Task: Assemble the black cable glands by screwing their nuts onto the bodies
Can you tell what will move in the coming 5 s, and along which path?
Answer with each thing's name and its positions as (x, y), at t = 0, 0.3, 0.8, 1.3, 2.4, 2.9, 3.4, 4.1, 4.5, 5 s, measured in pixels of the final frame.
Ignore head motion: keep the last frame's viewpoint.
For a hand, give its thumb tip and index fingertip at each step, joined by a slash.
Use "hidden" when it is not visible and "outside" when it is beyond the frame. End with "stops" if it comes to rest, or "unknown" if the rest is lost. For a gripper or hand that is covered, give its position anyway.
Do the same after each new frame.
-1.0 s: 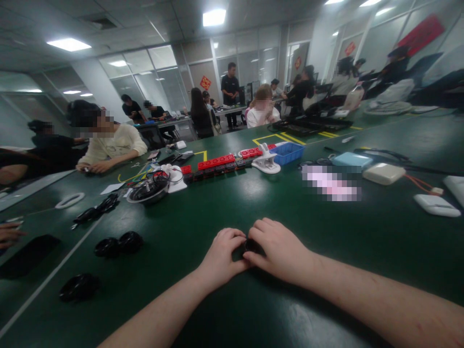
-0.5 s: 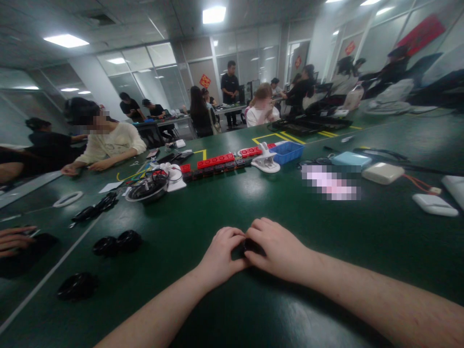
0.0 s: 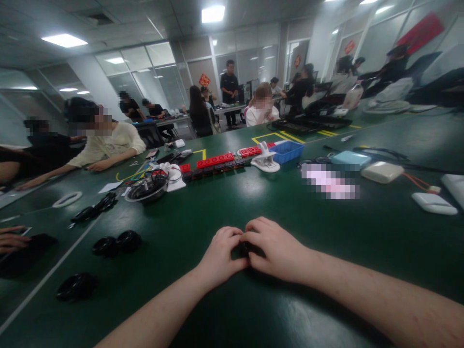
right hand: (251, 253)/(240, 243) (255, 254)/(236, 248) (256, 251)/(243, 256) (252, 252)/(250, 263) (250, 250)/(241, 240) (254, 253)/(235, 244) (248, 253)/(246, 264) (244, 246)/(253, 235) (247, 247)/(252, 239) (251, 249)/(243, 238)

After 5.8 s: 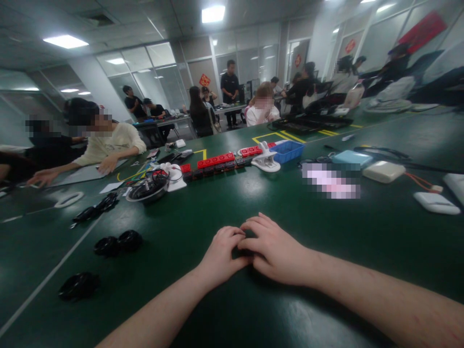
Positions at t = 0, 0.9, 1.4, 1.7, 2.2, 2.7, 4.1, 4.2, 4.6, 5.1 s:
right hand: (254, 254)/(239, 251) (257, 241)/(261, 257) (246, 246)/(252, 237) (247, 245)/(253, 238) (253, 244)/(245, 241) (257, 249)/(239, 248) (248, 245)/(249, 234) (245, 249)/(251, 235) (253, 248)/(244, 240) (253, 257)/(245, 257)

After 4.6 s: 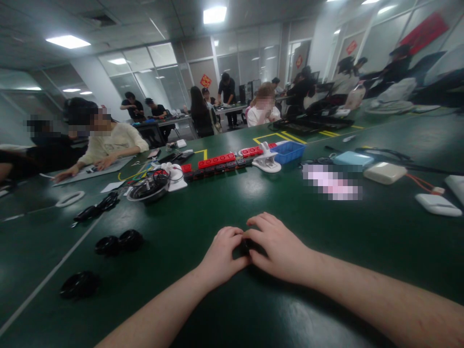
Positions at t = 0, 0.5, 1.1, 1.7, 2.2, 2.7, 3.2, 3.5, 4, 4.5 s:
right hand: (254, 249)/(245, 240) (254, 257)/(246, 257) (252, 247)/(254, 252) (258, 237)/(257, 241) (248, 249)/(249, 237) (248, 250)/(249, 240) (251, 249)/(245, 240) (256, 251)/(238, 244) (253, 254)/(253, 263) (259, 245)/(261, 256)

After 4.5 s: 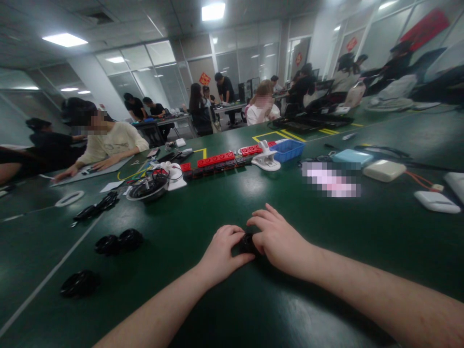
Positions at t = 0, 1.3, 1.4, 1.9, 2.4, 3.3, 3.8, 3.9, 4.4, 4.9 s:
right hand: (258, 243)/(260, 254) (247, 247)/(248, 235) (248, 249)/(248, 236) (252, 246)/(242, 238) (251, 248)/(244, 251) (245, 244)/(253, 247) (245, 244)/(253, 236) (244, 245)/(252, 233) (251, 246)/(246, 237) (245, 259)/(240, 240)

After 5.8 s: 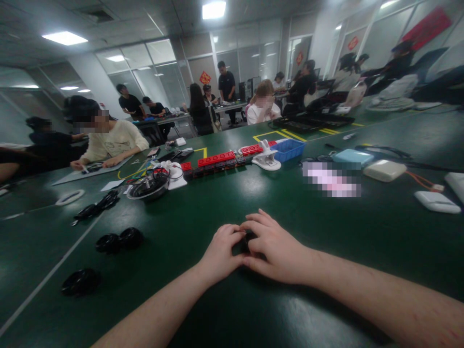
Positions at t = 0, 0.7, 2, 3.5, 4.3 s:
right hand: (244, 262)/(253, 261) (247, 246)/(253, 250) (245, 238)/(255, 235) (248, 245)/(239, 244) (246, 250)/(248, 257)

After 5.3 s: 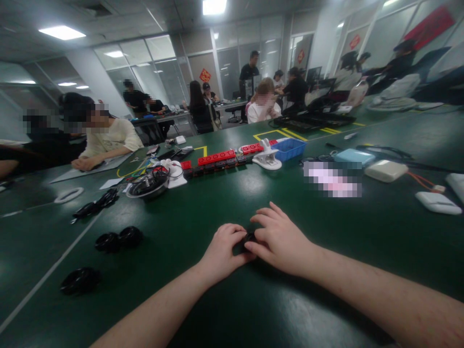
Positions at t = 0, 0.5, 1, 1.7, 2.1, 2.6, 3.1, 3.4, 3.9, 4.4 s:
right hand: (247, 243)/(255, 245) (246, 240)/(253, 236) (247, 240)/(252, 235) (248, 244)/(251, 236) (249, 244)/(250, 232) (250, 245)/(252, 237) (252, 243)/(245, 238) (256, 240)/(243, 241) (256, 246)/(244, 251) (257, 250)/(246, 254)

